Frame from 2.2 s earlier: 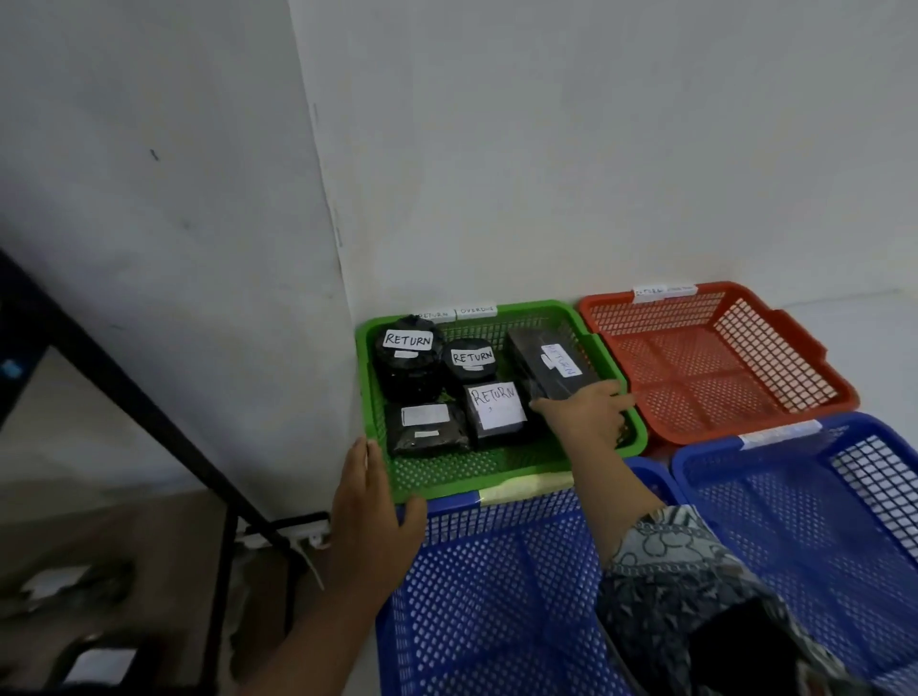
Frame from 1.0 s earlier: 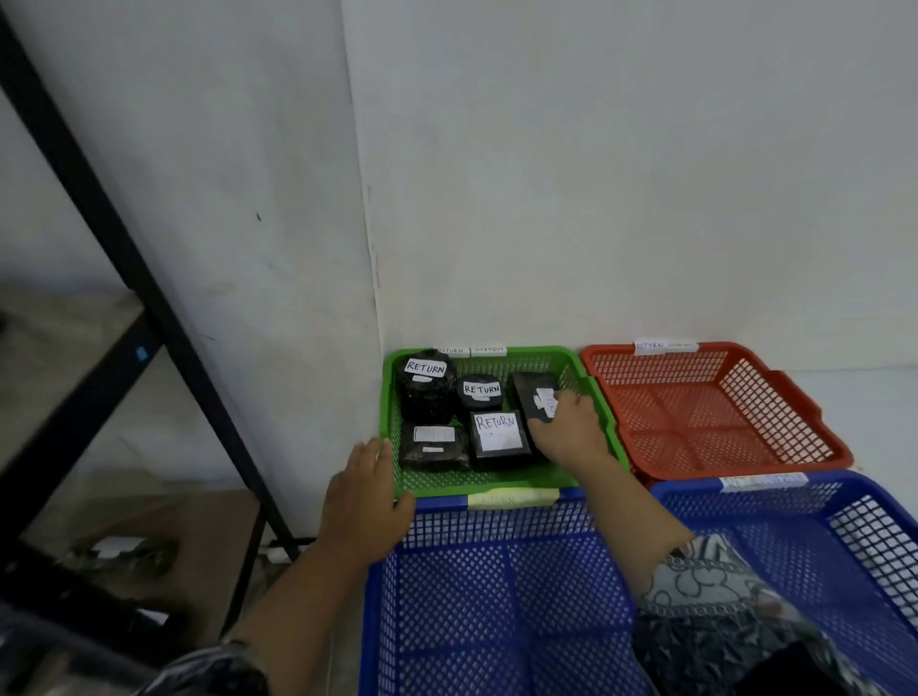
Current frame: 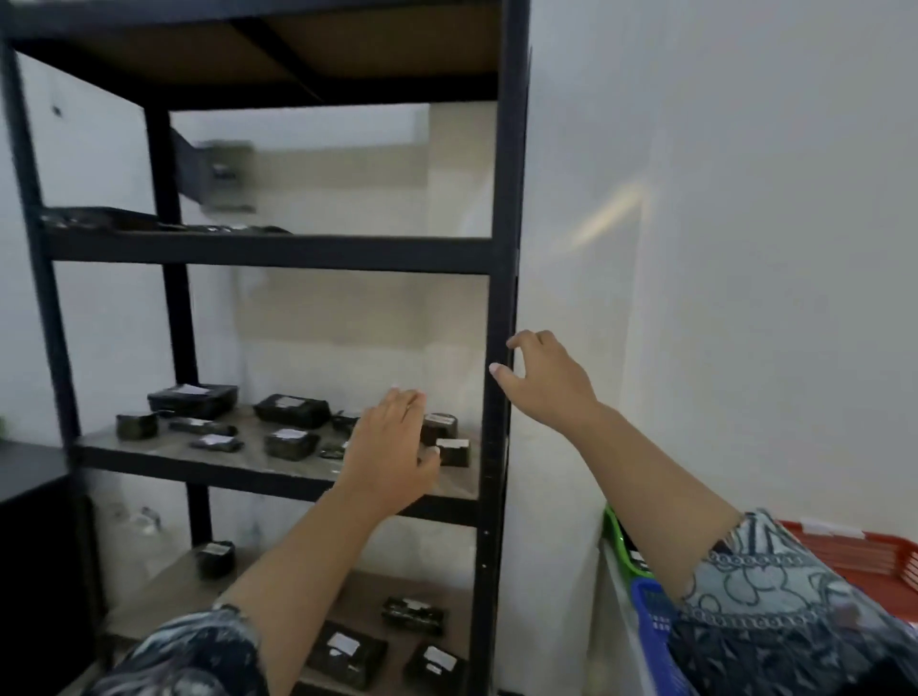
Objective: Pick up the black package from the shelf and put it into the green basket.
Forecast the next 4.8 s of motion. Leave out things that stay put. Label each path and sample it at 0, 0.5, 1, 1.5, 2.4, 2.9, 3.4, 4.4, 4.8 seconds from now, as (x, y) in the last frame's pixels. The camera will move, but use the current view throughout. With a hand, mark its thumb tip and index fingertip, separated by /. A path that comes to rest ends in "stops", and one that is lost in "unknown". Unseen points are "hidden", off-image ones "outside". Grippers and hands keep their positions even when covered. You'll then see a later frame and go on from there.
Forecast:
small rectangular black package: hidden hidden (314, 233) (313, 235) (371, 271) (560, 417) (694, 528) (686, 554) (704, 587)
left hand: (440, 437)/(426, 380) (315, 295)/(297, 248) (290, 239)/(276, 208) (284, 250)/(292, 221) (318, 332)/(326, 281) (478, 464)/(494, 415) (643, 576)/(632, 515) (650, 568)/(629, 542) (651, 575)/(622, 547)
right hand: (492, 359)/(508, 335) (354, 237)/(371, 221) (330, 207)/(346, 195) (322, 232)/(348, 240) (383, 302)/(400, 257) (560, 444)/(579, 397) (698, 552)/(704, 495) (696, 561)/(690, 536) (722, 588)/(708, 574)

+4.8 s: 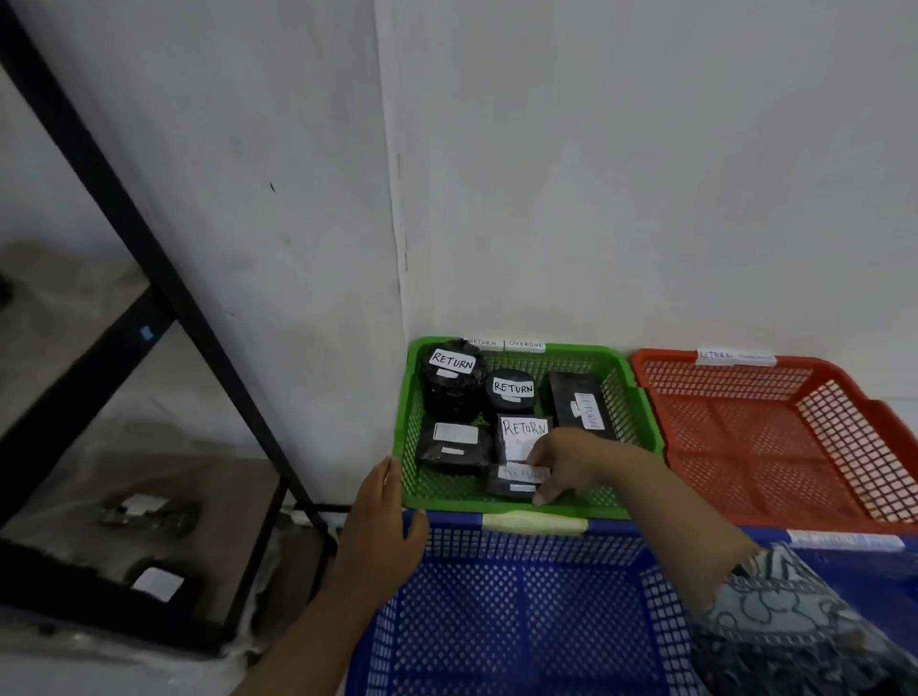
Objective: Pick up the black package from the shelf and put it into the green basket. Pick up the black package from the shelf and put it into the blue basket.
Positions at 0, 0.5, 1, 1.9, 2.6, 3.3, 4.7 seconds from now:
left hand: (421, 500)/(392, 449) (423, 504)/(392, 450) (423, 505)/(393, 450) (368, 526)/(342, 449) unknown
right hand: (533, 502)/(529, 462) (551, 503)/(544, 477) (559, 491)/(556, 478) (502, 438)/(507, 409) unknown

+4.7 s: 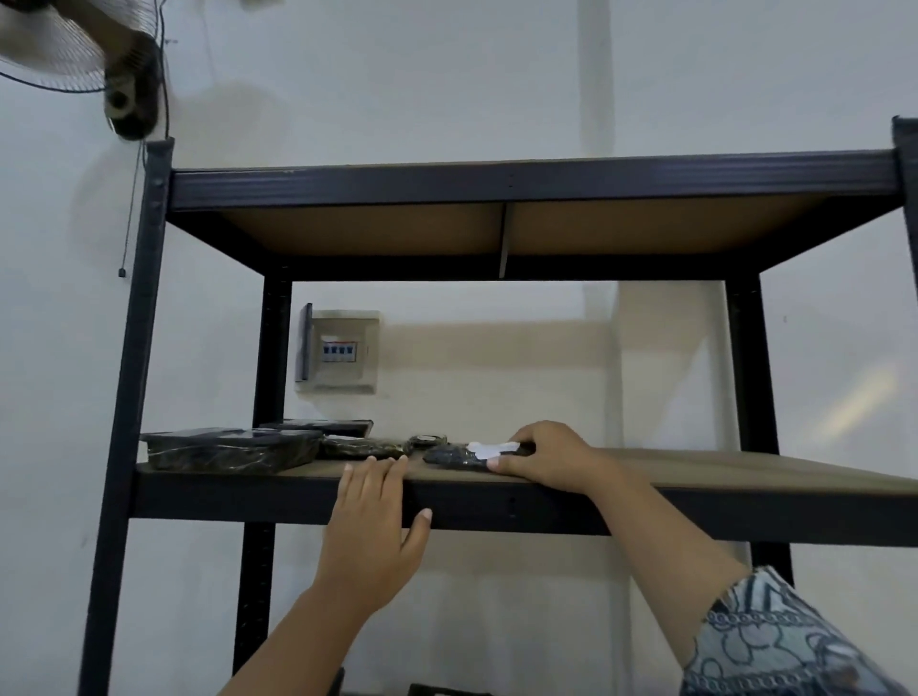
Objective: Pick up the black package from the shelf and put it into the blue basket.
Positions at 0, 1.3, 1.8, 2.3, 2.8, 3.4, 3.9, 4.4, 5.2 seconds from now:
flat oblong black package: (470, 456) outside outside outside outside outside outside outside outside
left hand: (424, 506)/(403, 469) outside outside outside outside outside outside outside outside
right hand: (487, 459)/(508, 460) outside outside outside outside outside outside outside outside

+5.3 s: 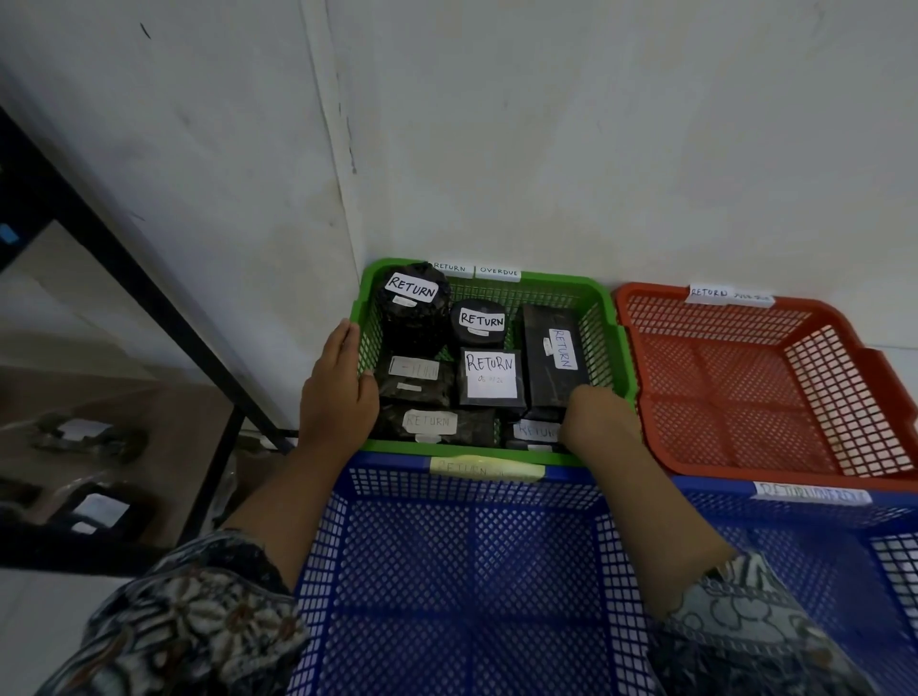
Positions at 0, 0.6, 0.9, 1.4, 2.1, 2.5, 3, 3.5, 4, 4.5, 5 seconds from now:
small rectangular black package: (536, 433) (561, 432) (561, 432) hidden hidden hidden hidden hidden hidden hidden hidden
left hand: (368, 369)/(355, 325) (367, 369)/(355, 324) (369, 371)/(355, 326) (348, 381)/(331, 324) outside unknown
right hand: (580, 423)/(580, 415) (470, 423)/(460, 422) (475, 421)/(472, 423) (479, 416)/(485, 415) outside unknown

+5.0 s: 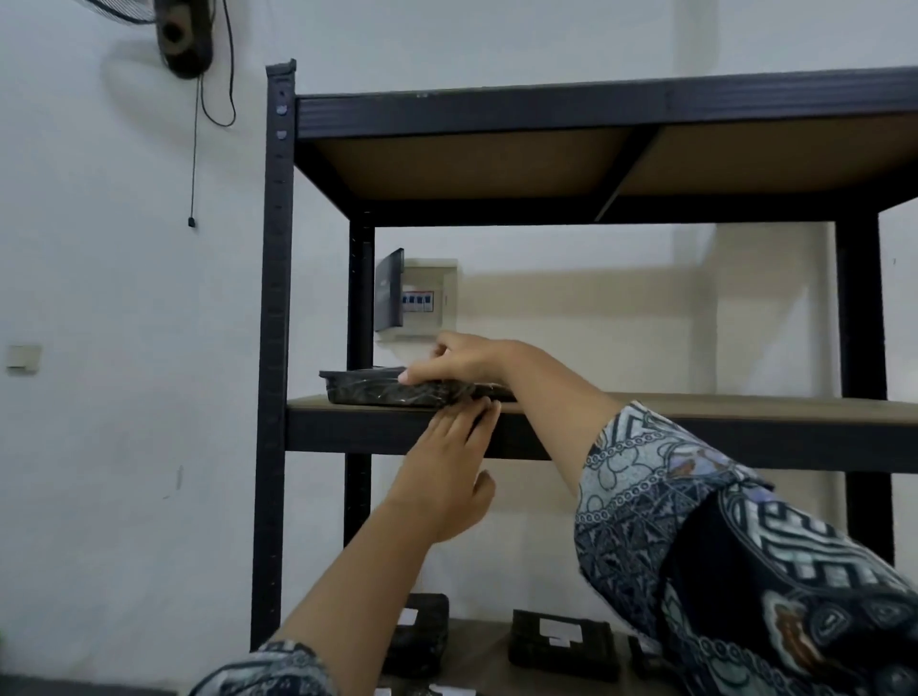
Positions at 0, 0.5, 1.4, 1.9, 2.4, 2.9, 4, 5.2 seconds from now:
large black wrapped container: (394, 386) (435, 339) outside outside outside outside outside hidden
left hand: (493, 460)/(496, 391) (491, 463)/(492, 403) outside outside outside outside outside outside
right hand: (400, 377)/(430, 366) (453, 340)/(467, 322) outside outside outside outside outside outside

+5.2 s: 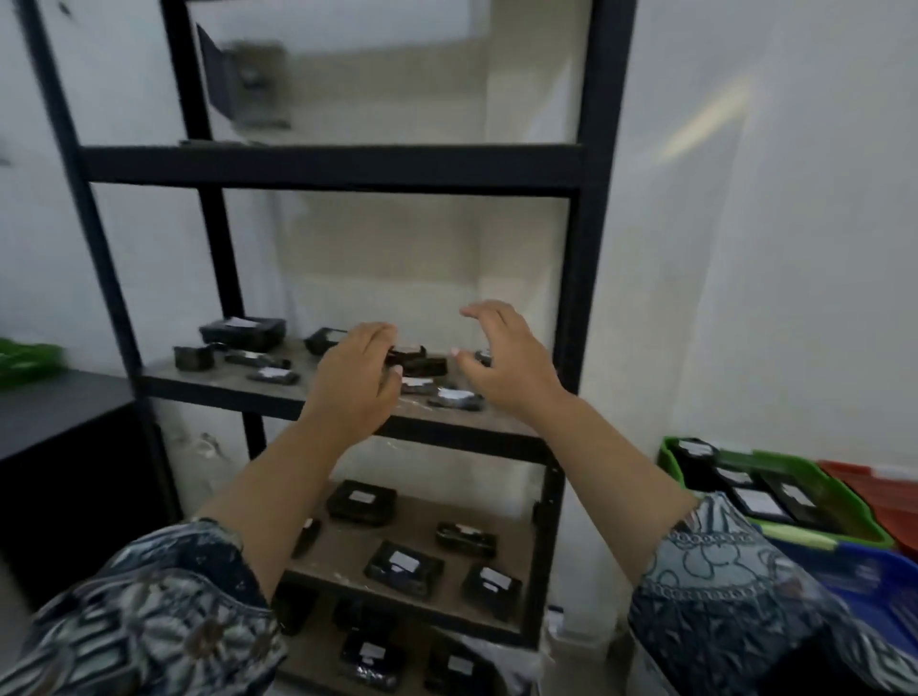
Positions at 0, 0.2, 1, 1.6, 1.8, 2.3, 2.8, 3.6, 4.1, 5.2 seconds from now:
black rounded container with RETURN label: (208, 142) (208, 142) (208, 142) (208, 142) (208, 142) (212, 145) (232, 155) (211, 84) (233, 114) (679, 430)
left hand: (397, 362)/(392, 325) (325, 305)/(319, 266) (200, 179)/(194, 147) (156, 142)/(172, 129) (153, 141)/(179, 143) (154, 140)/(179, 149) (156, 142)/(178, 151) (156, 145)/(177, 154) (212, 218)/(228, 183) (575, 524)/(599, 474)
right hand: (454, 344)/(459, 306) (372, 276)/(381, 238) (239, 135)/(251, 108) (197, 108)/(218, 90) (210, 130)/(228, 115) (230, 142)/(243, 136) (228, 150)/(278, 139) (224, 99)/(255, 52) (256, 156)/(297, 84) (686, 506)/(789, 417)

